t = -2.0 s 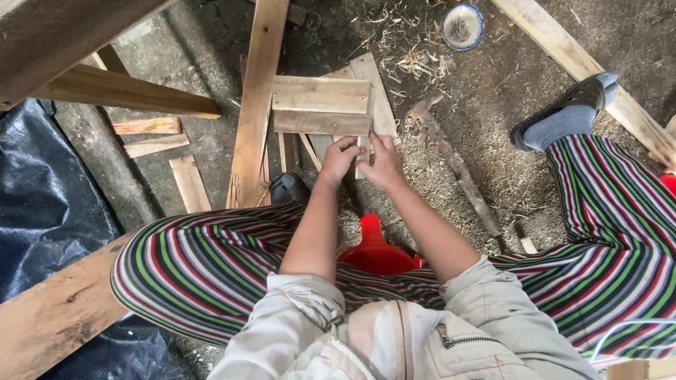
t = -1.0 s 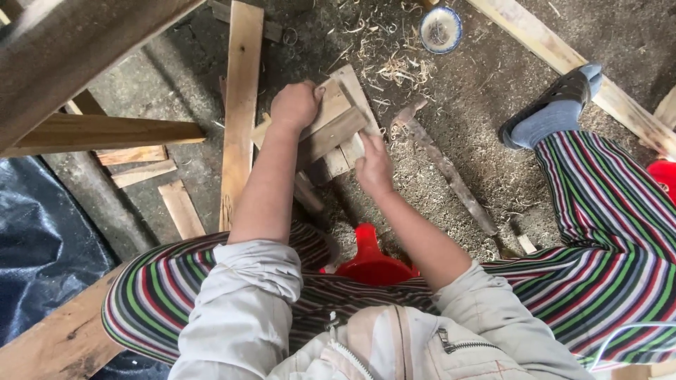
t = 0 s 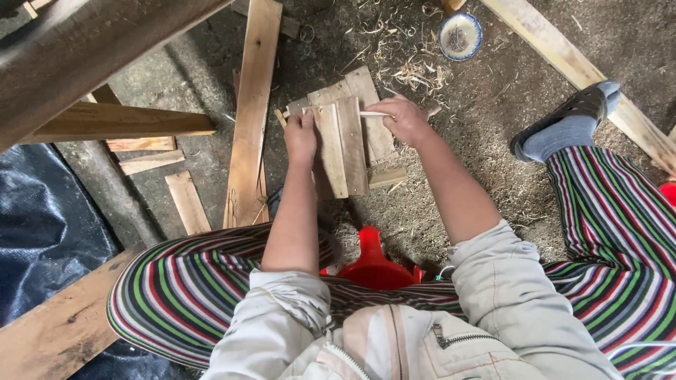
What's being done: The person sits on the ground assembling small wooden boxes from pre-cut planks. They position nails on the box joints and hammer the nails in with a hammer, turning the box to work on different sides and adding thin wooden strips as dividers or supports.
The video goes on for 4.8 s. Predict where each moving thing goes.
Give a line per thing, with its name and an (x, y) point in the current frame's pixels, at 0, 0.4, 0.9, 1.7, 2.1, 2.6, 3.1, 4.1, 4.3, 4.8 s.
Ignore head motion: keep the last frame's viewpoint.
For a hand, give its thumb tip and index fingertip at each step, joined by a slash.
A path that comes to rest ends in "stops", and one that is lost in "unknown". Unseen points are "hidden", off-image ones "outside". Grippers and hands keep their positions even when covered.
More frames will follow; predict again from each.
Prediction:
claw hammer with wooden handle: (434, 114) hidden hidden hidden (446, 154) (404, 122) (371, 149) (353, 149) stops
right hand: (389, 120)/(368, 112) (387, 106)/(371, 102) (377, 100)/(362, 73) (411, 97)/(412, 83) (434, 158)/(448, 147) (390, 118)/(401, 91) (348, 141)/(354, 110) (335, 150)/(335, 116) (337, 143)/(339, 107) (334, 146)/(337, 112)

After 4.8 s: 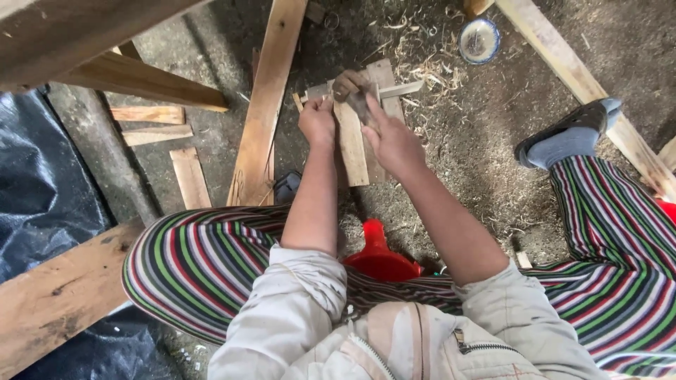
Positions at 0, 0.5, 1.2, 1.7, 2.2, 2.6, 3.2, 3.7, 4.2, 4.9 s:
claw hammer with wooden handle: (383, 132) (398, 130) (396, 124) (389, 133) (391, 122) (395, 123) (400, 129) (396, 131) (389, 130) (390, 127)
right hand: (362, 130)/(367, 97) (372, 119)/(375, 92) (376, 120)/(379, 90) (370, 126)/(374, 94) (371, 114)/(382, 79) (376, 116)/(383, 84) (379, 114)/(380, 90) (373, 123)/(374, 95) (368, 122)/(373, 89) (368, 119)/(374, 87)

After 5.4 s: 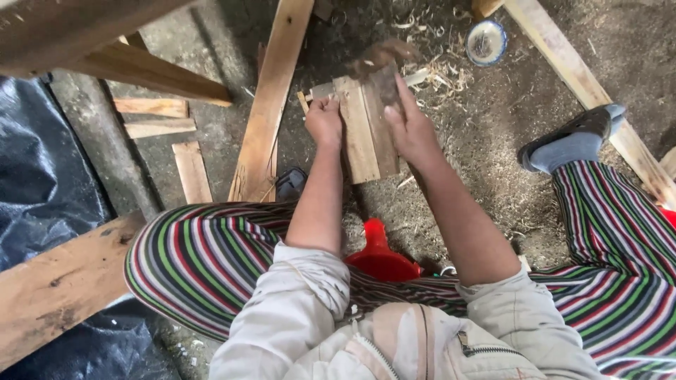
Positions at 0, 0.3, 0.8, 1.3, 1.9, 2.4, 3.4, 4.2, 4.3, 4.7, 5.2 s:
claw hammer with wooden handle: (408, 122) (402, 127) (396, 134) (410, 138) (404, 128) (393, 134) (398, 133) (403, 128) (400, 126) (394, 130) (396, 122)
right hand: (387, 107)/(396, 76) (378, 118)/(383, 89) (371, 124)/(373, 96) (397, 101)/(401, 82) (384, 116)/(391, 84) (371, 128)/(379, 96) (380, 115)/(385, 87) (383, 117)/(388, 84) (377, 120)/(382, 84) (370, 122)/(372, 86) (372, 112)/(378, 80)

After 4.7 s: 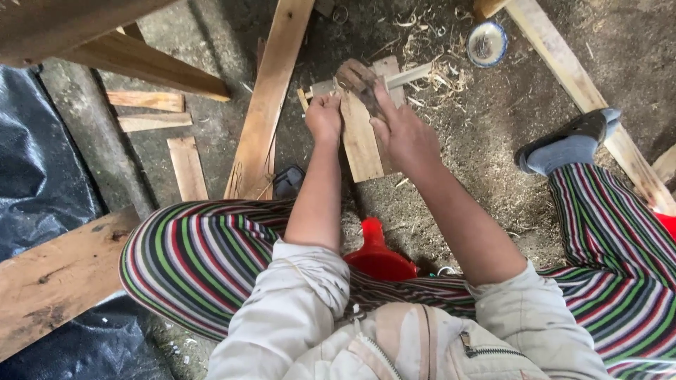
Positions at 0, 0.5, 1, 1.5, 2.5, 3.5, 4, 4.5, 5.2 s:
short dark wooden plank: (378, 131) (379, 131) (380, 132) (382, 129) (380, 116) stops
claw hammer with wooden handle: (397, 129) (401, 121) (402, 119) (410, 124) (396, 155) (392, 140) (396, 133) (401, 148) (397, 157)
right hand: (373, 121)/(377, 84) (376, 111)/(383, 78) (380, 108)/(391, 74) (394, 112)/(405, 78) (380, 121)/(385, 99) (367, 127)/(371, 95) (376, 118)/(382, 84) (382, 117)/(391, 85) (380, 119)/(386, 95)

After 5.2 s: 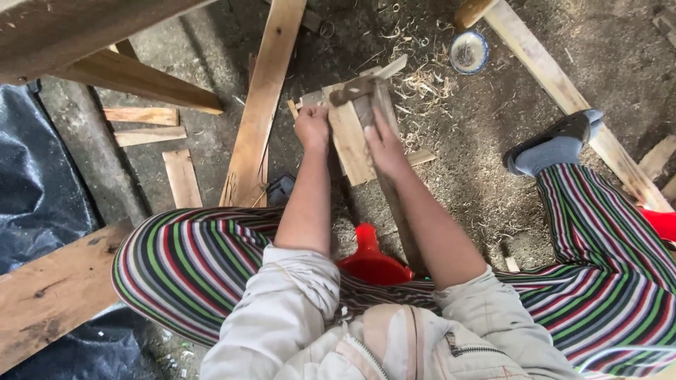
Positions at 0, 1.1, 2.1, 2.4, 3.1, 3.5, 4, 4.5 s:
partly built wooden box frame: (350, 135) (349, 132) (350, 133) (350, 135) (349, 140) (353, 138) (361, 142) (360, 149)
short dark wooden plank: (367, 120) hidden (383, 126) (388, 132) (361, 120) (359, 117) (361, 118) (358, 126)
claw hammer with wooden handle: (383, 158) (385, 140) (463, 158) stops
left hand: (325, 107)/(322, 111) (325, 106)/(323, 111) (320, 105)/(320, 110) (320, 103)/(321, 109) (306, 110)/(306, 121) (309, 91)/(310, 84) (326, 96)/(325, 84) (318, 84)/(319, 84)
right hand: (368, 123)/(372, 100) (360, 129)/(366, 96) (386, 138)/(394, 129) (385, 155)/(390, 144) (379, 130)/(364, 105) (379, 124)/(361, 99) (397, 119)/(425, 109) (391, 119)/(424, 102)

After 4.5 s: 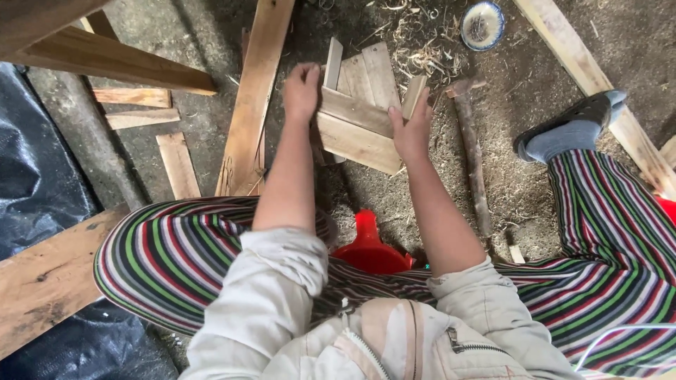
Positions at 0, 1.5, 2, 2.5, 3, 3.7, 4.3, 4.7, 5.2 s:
left hand: (315, 67)/(316, 66) (313, 105)/(315, 98) (331, 83)/(312, 73) (312, 103)/(315, 112) (304, 105)/(308, 114) (315, 107)/(307, 112) (297, 126)/(300, 125) (305, 131)/(305, 126) (307, 126)/(306, 118)
right hand: (394, 105)/(430, 87) (393, 129)/(414, 103) (397, 111)/(409, 85) (396, 105)/(401, 80) (395, 109)/(392, 86) (396, 111)/(387, 106) (405, 123)/(404, 103) (401, 126)/(401, 104) (332, 112)/(323, 106)

